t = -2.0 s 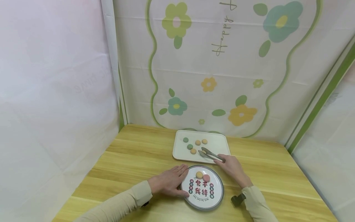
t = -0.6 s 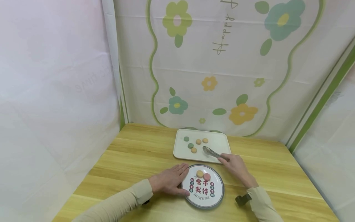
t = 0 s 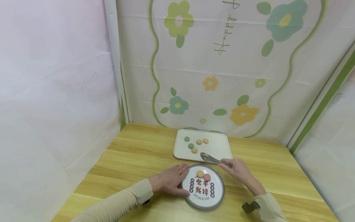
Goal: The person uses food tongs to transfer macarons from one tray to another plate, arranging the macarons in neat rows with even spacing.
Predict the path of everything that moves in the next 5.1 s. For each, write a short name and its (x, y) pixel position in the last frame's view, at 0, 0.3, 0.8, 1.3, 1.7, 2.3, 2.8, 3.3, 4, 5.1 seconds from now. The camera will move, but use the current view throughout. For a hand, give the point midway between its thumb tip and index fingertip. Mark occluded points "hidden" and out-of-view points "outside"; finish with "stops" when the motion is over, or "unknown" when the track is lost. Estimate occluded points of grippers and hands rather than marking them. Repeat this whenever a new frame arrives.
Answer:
metal food tongs: (213, 160) (213, 164) (214, 170) (210, 175) (210, 178) (210, 181) (211, 179) (213, 175) (213, 162) (216, 152)
yellow macaron: (204, 158) (203, 161) (203, 168) (199, 174) (199, 178) (199, 181) stops
right hand: (221, 165) (221, 170) (220, 176) (217, 181) (216, 183) (217, 185) (219, 184) (220, 179) (220, 168) (222, 157)

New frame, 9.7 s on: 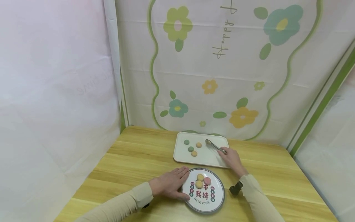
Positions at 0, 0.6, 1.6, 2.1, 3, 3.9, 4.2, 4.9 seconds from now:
metal food tongs: (215, 147) (216, 148) (216, 155) (216, 159) (219, 167) (220, 176) (219, 180) (218, 185)
orange-yellow macaron: (208, 143) (208, 144) (206, 150) (206, 156) (209, 165) (209, 174) (208, 179) (206, 185)
right hand: (220, 151) (221, 153) (223, 158) (224, 164) (228, 173) (229, 183) (228, 186) (228, 191)

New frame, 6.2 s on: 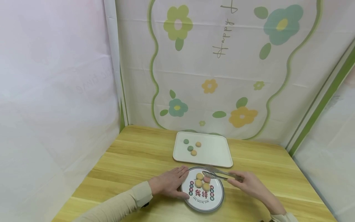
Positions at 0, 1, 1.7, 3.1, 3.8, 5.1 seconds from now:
metal food tongs: (220, 174) (216, 164) (214, 159) (211, 152) (210, 147) (207, 147)
right hand: (229, 180) (224, 170) (221, 164) (217, 157) (216, 154) (211, 152)

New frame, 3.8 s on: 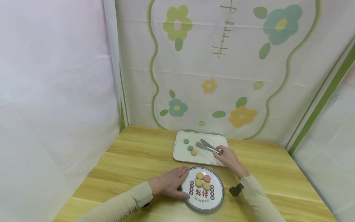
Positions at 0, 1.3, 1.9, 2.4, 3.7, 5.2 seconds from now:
metal food tongs: (210, 147) (207, 147) (207, 147) (207, 146) (208, 151) (210, 161)
orange-yellow macaron: (198, 144) (198, 144) (198, 144) (199, 144) (200, 148) (199, 161)
right hand: (216, 154) (211, 152) (211, 153) (212, 153) (213, 156) (218, 166)

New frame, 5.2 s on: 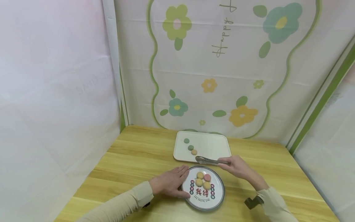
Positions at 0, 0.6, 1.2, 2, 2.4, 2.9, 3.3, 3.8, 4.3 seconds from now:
metal food tongs: (210, 161) (210, 167) (210, 177) (209, 186) (210, 186) (212, 179) (213, 169) (213, 162) (210, 158)
orange-yellow macaron: (200, 160) (199, 168) (198, 177) (197, 188) stops
right hand: (218, 166) (219, 173) (219, 181) (217, 189) (218, 189) (221, 182) (222, 173) (219, 168) (216, 164)

